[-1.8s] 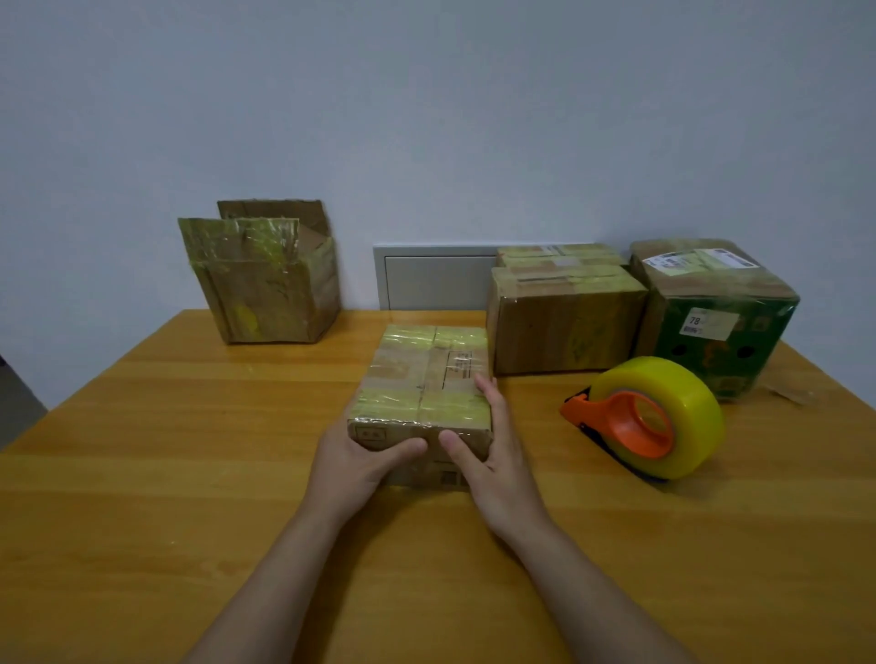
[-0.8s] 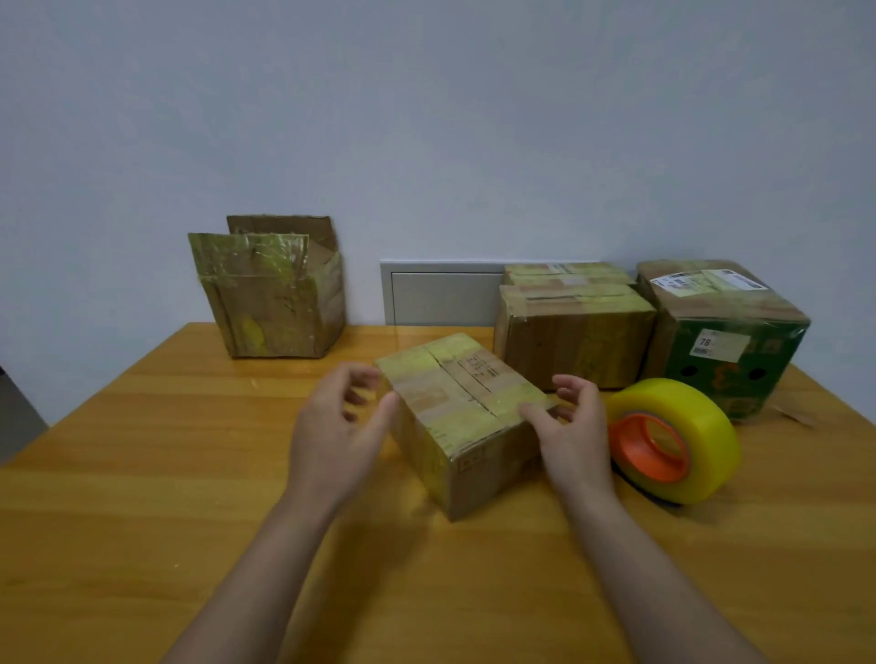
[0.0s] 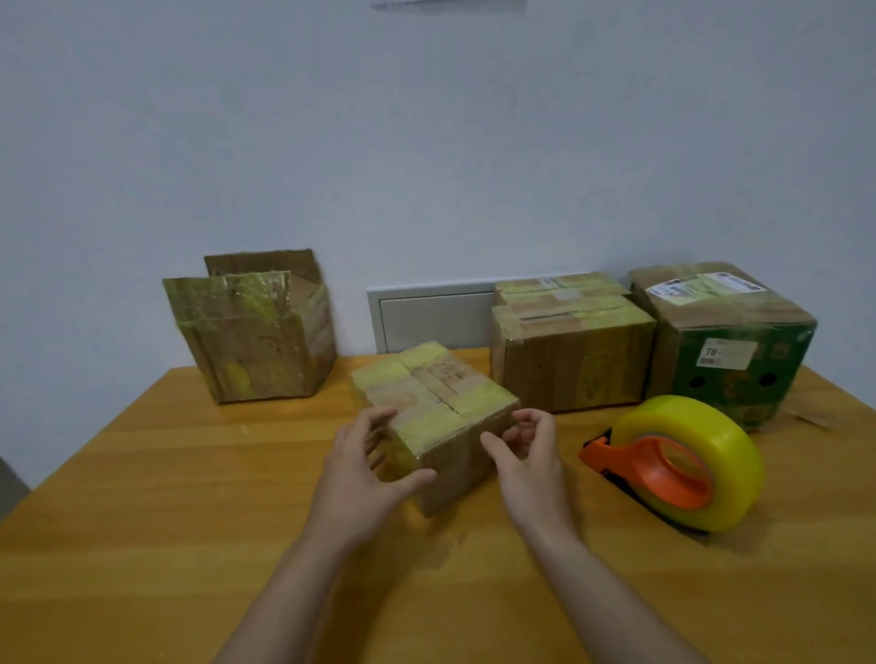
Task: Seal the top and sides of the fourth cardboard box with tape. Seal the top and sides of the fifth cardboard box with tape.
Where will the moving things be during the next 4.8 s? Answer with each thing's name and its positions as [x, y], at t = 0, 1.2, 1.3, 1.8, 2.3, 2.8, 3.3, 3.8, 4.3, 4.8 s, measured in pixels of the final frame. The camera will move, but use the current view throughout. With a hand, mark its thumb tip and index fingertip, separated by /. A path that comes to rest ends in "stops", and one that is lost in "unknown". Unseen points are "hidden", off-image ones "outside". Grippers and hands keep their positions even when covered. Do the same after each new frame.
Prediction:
small flat taped cardboard box: [435, 422] [448, 353] stops
tall cardboard box with yellow spot: [257, 334] [255, 330] [245, 332] [248, 422] [358, 517] [485, 506] [480, 488] [478, 486] [486, 492] [505, 493]
orange tape dispenser with yellow tape roll: [679, 464] [679, 464] [679, 464] [679, 464] [679, 464] [679, 464] [679, 464] [679, 464] [679, 464] [666, 433]
left hand: [438, 477]/[402, 410] [269, 309]/[253, 279] [270, 311]/[254, 285] [302, 370]/[281, 347] [365, 410]/[296, 365] [422, 396]/[437, 436] [425, 389]/[398, 341] [429, 391]/[439, 379] [505, 422]/[465, 368] [505, 405]/[482, 369]
right hand: [484, 429]/[510, 416] [338, 401]/[354, 363] [337, 408]/[353, 367] [316, 437]/[340, 356] [439, 434]/[424, 442] [558, 392]/[561, 428] [533, 385]/[560, 331] [534, 388]/[511, 367] [591, 369]/[622, 324] [674, 426]/[699, 436]

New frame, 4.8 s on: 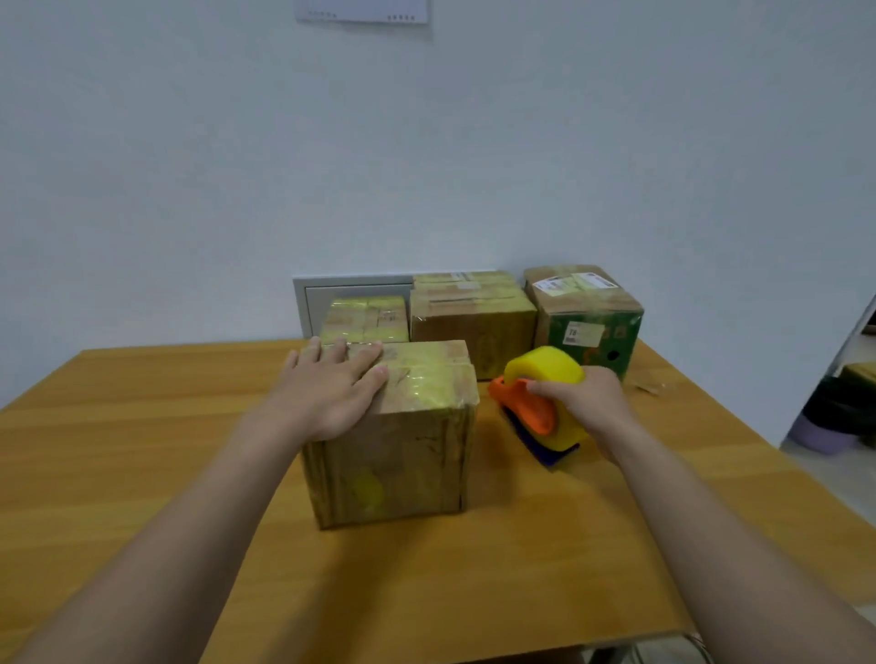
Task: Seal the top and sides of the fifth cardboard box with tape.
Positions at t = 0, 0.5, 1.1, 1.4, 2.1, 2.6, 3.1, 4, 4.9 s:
tall cardboard box with yellow spot: [390, 433] [414, 433] stops
orange tape dispenser with yellow tape roll: [543, 401] [473, 320] [469, 328] [470, 327] [467, 324] [465, 324] [462, 324] [452, 314] [489, 322]
left hand: [391, 362]/[381, 338] [358, 376]/[351, 321] [346, 334]/[375, 321] [347, 338]/[388, 315] [363, 324]/[362, 328] [364, 338]/[356, 338] [374, 325]/[353, 336] [328, 333]/[328, 341] [364, 321]/[346, 354]
right hand: [524, 381]/[545, 391] [477, 230]/[495, 299] [434, 256]/[478, 299] [440, 259]/[457, 301] [426, 253]/[453, 296] [408, 255]/[447, 295] [403, 259]/[416, 288] [429, 236]/[435, 293] [483, 262]/[475, 305]

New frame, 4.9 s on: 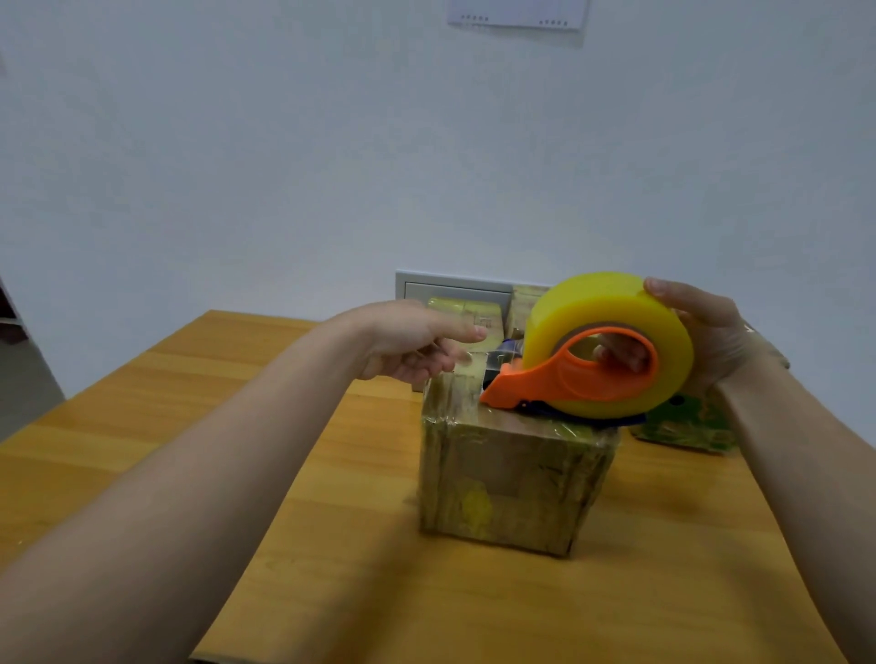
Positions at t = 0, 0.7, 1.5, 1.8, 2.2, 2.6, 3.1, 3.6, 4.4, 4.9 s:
tall cardboard box with yellow spot: [508, 459] [508, 459] [508, 459] [508, 459] [508, 459] [510, 459] [510, 457] [511, 453] [525, 454] [525, 451]
orange tape dispenser with yellow tape roll: [601, 349] [604, 357] [603, 336] [583, 322] [582, 322] [578, 323] [585, 333] [600, 343] [732, 415] [689, 463]
left hand: [487, 331]/[464, 361] [476, 313]/[466, 325] [415, 353]/[417, 353] [416, 371]/[417, 371] [421, 386]/[425, 388] [428, 398]/[436, 386] [455, 334]/[476, 346] [505, 416]/[492, 353] [509, 415]/[507, 360] [506, 416]/[503, 362]
right hand: [645, 292]/[616, 335] [664, 307]/[603, 337] [626, 252]/[626, 322] [602, 242]/[606, 298] [578, 239]/[593, 298] [570, 239]/[592, 298] [582, 249]/[603, 307] [624, 267]/[609, 326] [773, 351]/[701, 350] [733, 411]/[681, 418]

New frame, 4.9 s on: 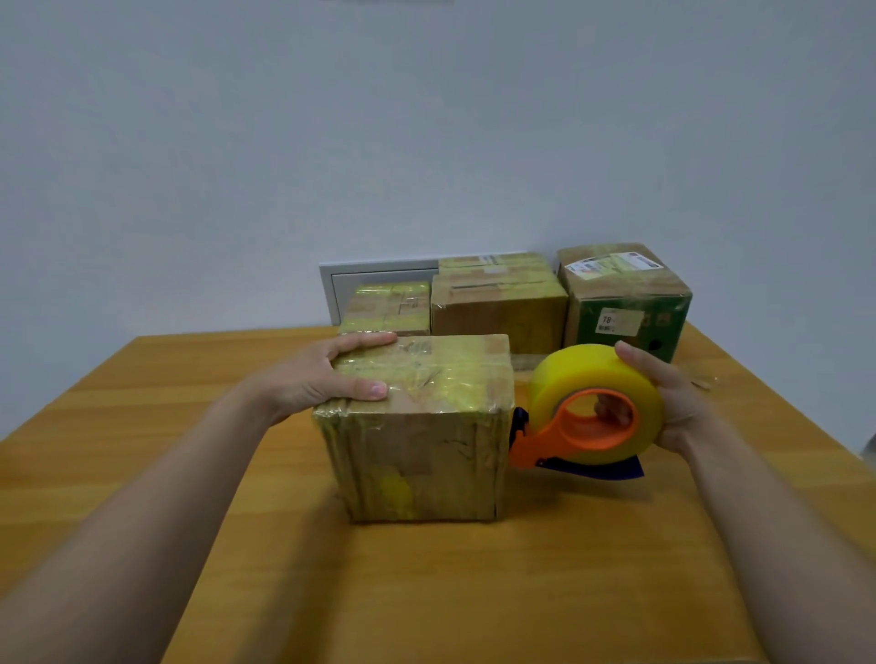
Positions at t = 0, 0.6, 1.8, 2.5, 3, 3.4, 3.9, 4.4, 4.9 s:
tall cardboard box with yellow spot: [420, 427] [364, 412] [273, 433] stops
orange tape dispenser with yellow tape roll: [591, 408] [521, 413] [412, 444] [435, 457] [465, 473] [472, 469] [444, 454] [436, 443] [434, 440]
left hand: [391, 396]/[403, 341] [493, 335]/[490, 329] [378, 352]/[398, 344] [374, 345]/[397, 340] [377, 351]/[395, 348] [376, 347]/[396, 348] [370, 345]/[394, 341] stops
right hand: [614, 351]/[588, 365] [536, 363]/[512, 380] [414, 364]/[431, 425] [492, 392]/[468, 417] [487, 418]/[480, 442] [472, 406]/[479, 405] [460, 391]/[454, 426] [461, 392]/[450, 417] [460, 392]/[450, 415]

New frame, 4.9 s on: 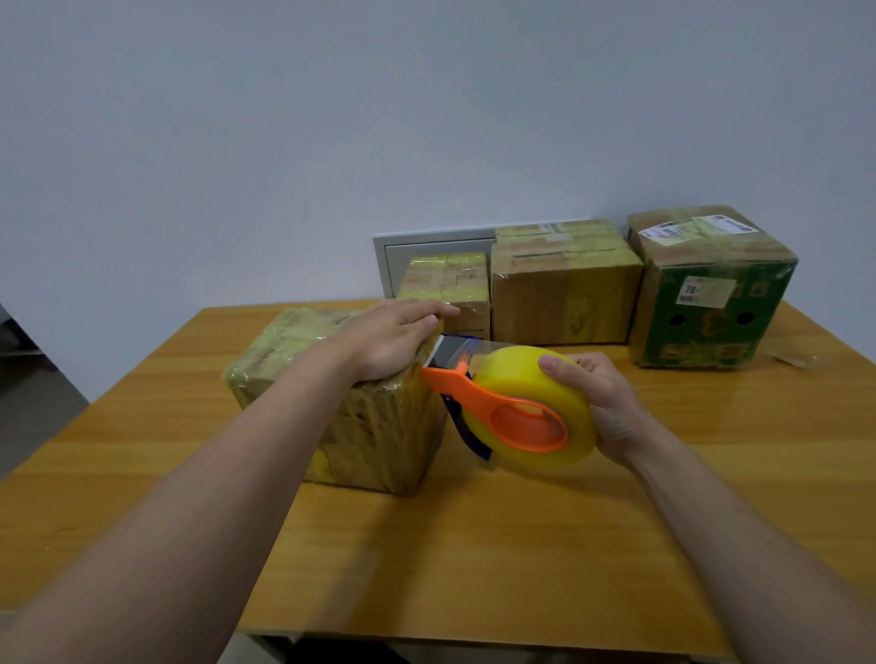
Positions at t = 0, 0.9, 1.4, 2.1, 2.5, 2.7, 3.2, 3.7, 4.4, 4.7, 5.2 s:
tall cardboard box with yellow spot: [346, 400] [349, 397] [348, 397] [357, 409] [364, 412] [366, 410] [378, 399] stops
orange tape dispenser with yellow tape roll: [523, 408] [569, 358] [533, 359] [575, 392] [572, 381] stops
left hand: [430, 310]/[456, 308] [421, 311]/[440, 302] [439, 337]/[439, 302] [439, 293]/[429, 280] [341, 321]/[326, 305] [344, 317]/[330, 307] [314, 325]/[305, 288] [364, 313]/[370, 290] [392, 324]/[393, 293] [382, 324]/[383, 292] [379, 316]/[370, 303]
right hand: [536, 361]/[520, 387] [610, 333]/[579, 368] [544, 293]/[537, 331] [552, 319]/[590, 353] [453, 288]/[465, 271] [357, 324]/[382, 297] [364, 318]/[389, 293] [390, 312]/[393, 277] [392, 320]/[399, 289] [394, 323]/[396, 290] [402, 316]/[386, 298]

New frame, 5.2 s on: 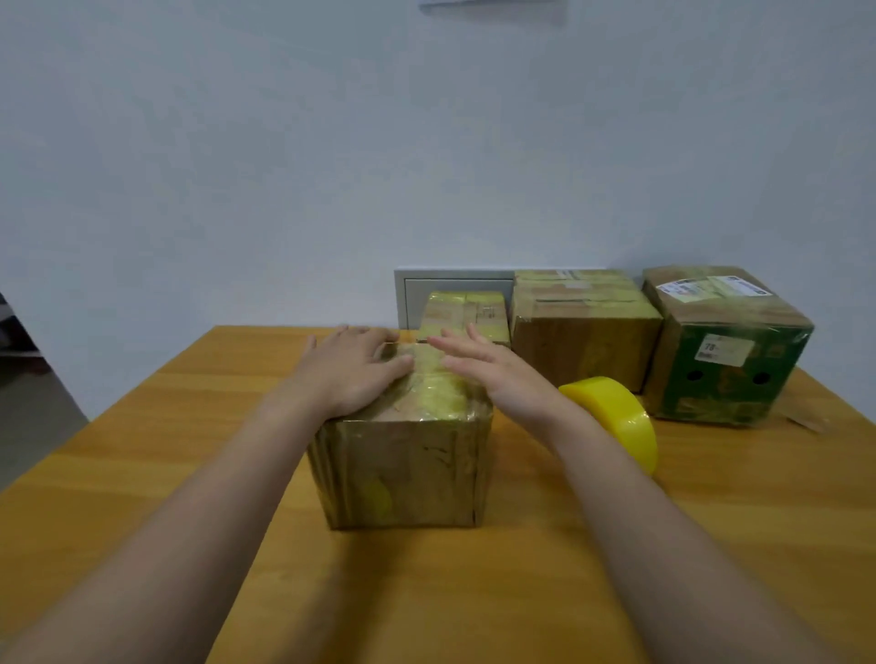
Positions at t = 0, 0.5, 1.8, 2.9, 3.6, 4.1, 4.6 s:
tall cardboard box with yellow spot: [402, 433] [411, 427] [435, 432] [429, 438] [429, 438] [429, 428] [418, 433]
orange tape dispenser with yellow tape roll: [604, 429] [600, 436] [677, 461] [644, 395] [629, 375] [584, 393] [621, 433]
left hand: [412, 352]/[400, 337] [517, 392]/[490, 341] [526, 390]/[555, 344] [479, 376]/[478, 368] [474, 380]/[466, 387] [416, 382]/[408, 385] [381, 394]/[378, 397]
right hand: [440, 354]/[422, 335] [572, 406]/[603, 390] [705, 527]/[690, 452] [654, 361]/[602, 335] [571, 337]/[588, 328] [535, 340]/[544, 340] [545, 380]/[554, 371]

